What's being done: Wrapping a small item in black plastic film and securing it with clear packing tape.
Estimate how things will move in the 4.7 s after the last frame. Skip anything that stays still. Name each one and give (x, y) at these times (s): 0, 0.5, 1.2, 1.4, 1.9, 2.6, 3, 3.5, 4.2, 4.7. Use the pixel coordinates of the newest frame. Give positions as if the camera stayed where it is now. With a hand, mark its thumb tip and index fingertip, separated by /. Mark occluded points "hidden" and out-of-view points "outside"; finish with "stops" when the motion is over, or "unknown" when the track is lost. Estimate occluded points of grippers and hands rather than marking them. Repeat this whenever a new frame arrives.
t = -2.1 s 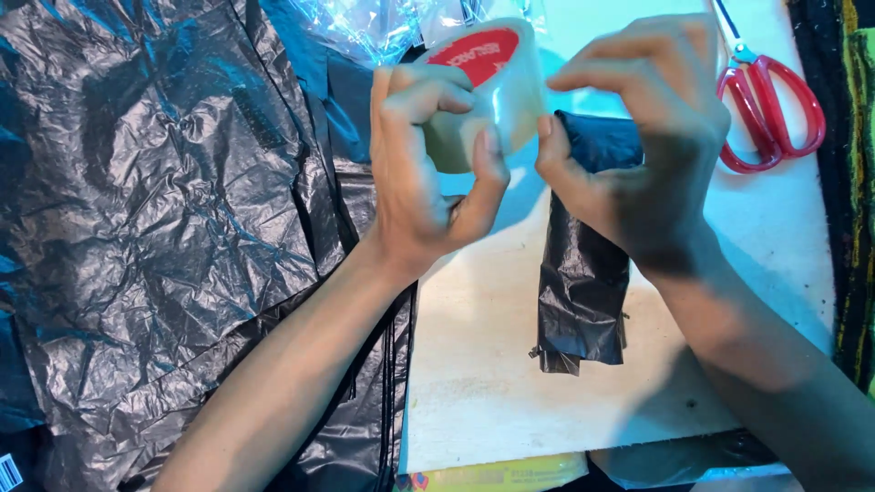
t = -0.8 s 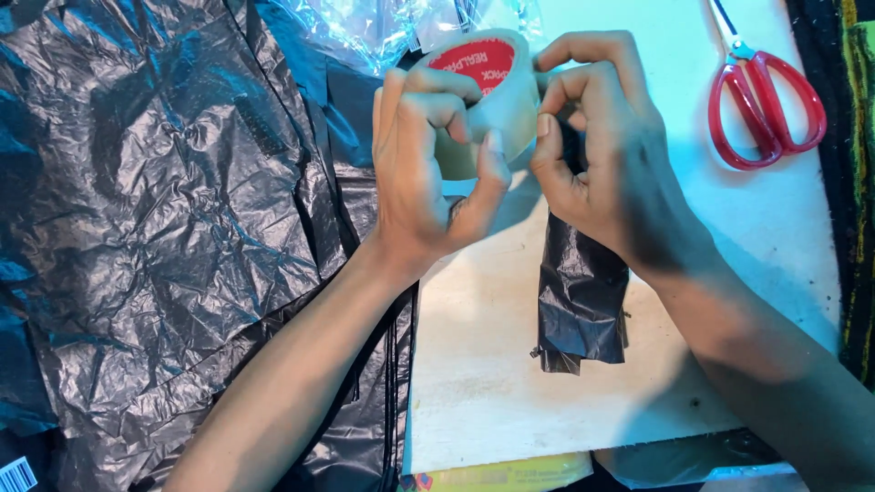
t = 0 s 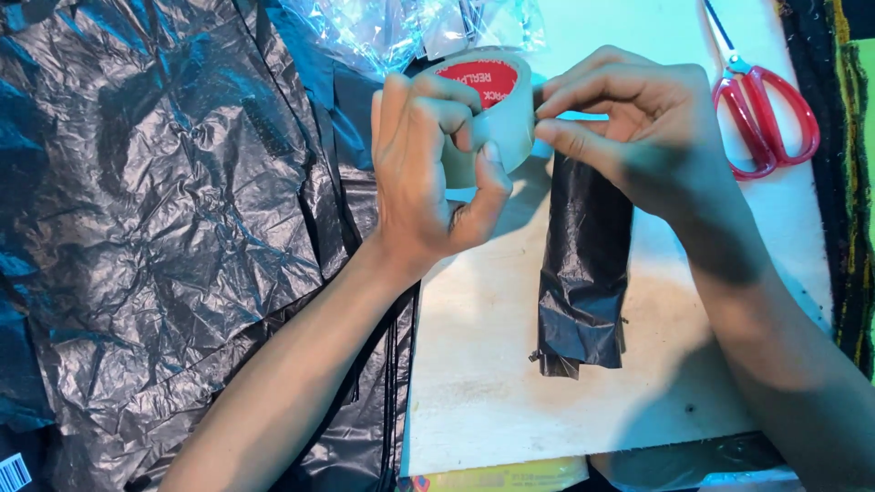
roll of clear packing tape with red core: (473, 113) (479, 112) (508, 153) (512, 153) (505, 153) (510, 161) (467, 93) (459, 80) (460, 98) (468, 106)
left hand: (487, 144)/(463, 145) (483, 145)/(457, 147) (496, 168)/(477, 156) (499, 166)/(481, 152) (475, 155)/(464, 133) (489, 177)/(499, 143) (462, 151)/(453, 95) (509, 144)/(492, 106) (504, 157)/(492, 125) (481, 135)/(473, 91)
right hand: (543, 133)/(542, 109) (549, 146)/(546, 57) (543, 194)/(540, 146) (541, 203)/(543, 153) (552, 201)/(527, 150) (547, 221)/(534, 161) (556, 126)/(578, 72) (551, 112)/(561, 101) (523, 145)/(549, 119) (533, 144)/(548, 103)

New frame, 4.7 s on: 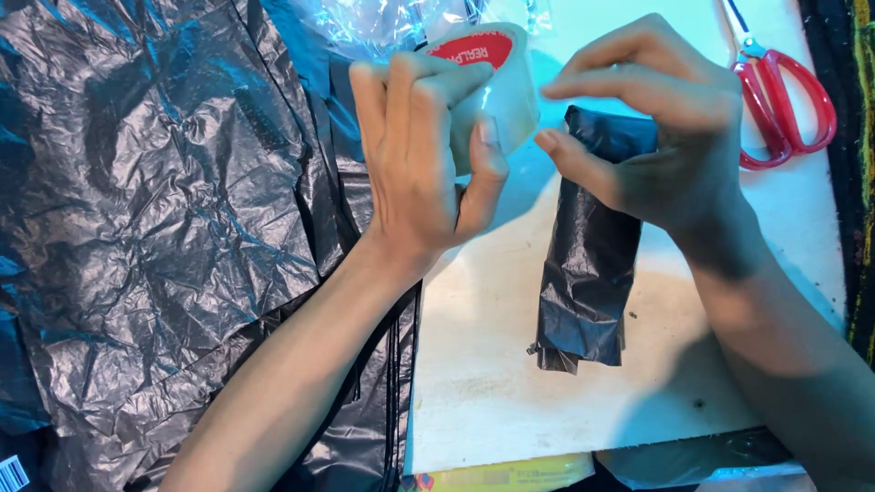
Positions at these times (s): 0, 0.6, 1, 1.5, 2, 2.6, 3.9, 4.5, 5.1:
roll of clear packing tape with red core: (473, 93) (476, 100) (476, 99) (470, 89) (469, 93) (489, 114) (480, 101) stops
left hand: (487, 124)/(478, 76) (481, 123)/(480, 85) (484, 122)/(482, 87) (509, 122)/(487, 76) (515, 129)/(498, 83) (500, 137)/(499, 95) (512, 125)/(492, 90) (497, 122)/(488, 79) (500, 132)/(494, 89)
right hand: (541, 133)/(557, 89) (540, 115)/(552, 110) (552, 124)/(552, 111) (535, 109)/(555, 106) (539, 110)/(559, 110) (546, 133)/(559, 134) (548, 106)/(560, 106) (574, 99)/(573, 87) (540, 134)/(561, 60)

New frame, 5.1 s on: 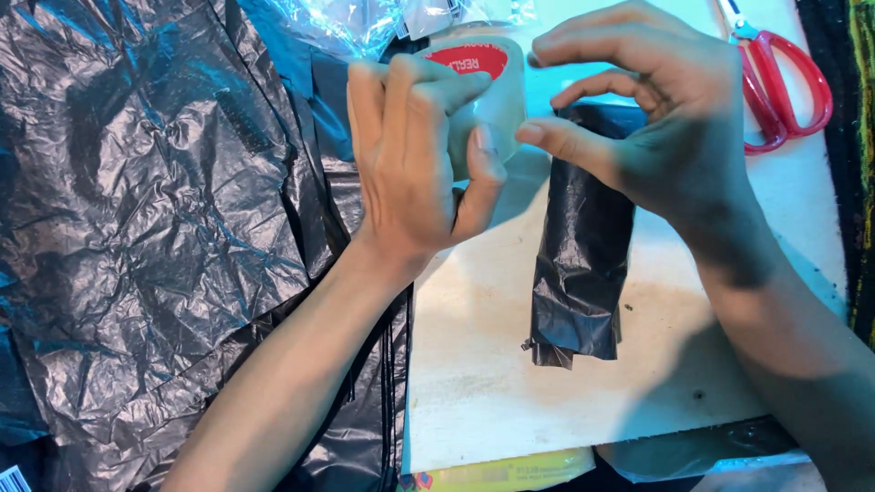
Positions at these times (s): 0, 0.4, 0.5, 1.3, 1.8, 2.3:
left hand: (480, 128)/(474, 84) (490, 130)/(484, 87) (496, 134)/(486, 98) (501, 142)/(489, 94) (503, 146)/(492, 100) (434, 130)/(436, 114)
right hand: (525, 127)/(543, 51) (550, 89)/(553, 81) (548, 89)/(555, 78) (533, 127)/(541, 95) (540, 118)/(546, 114) (591, 95)/(586, 93)

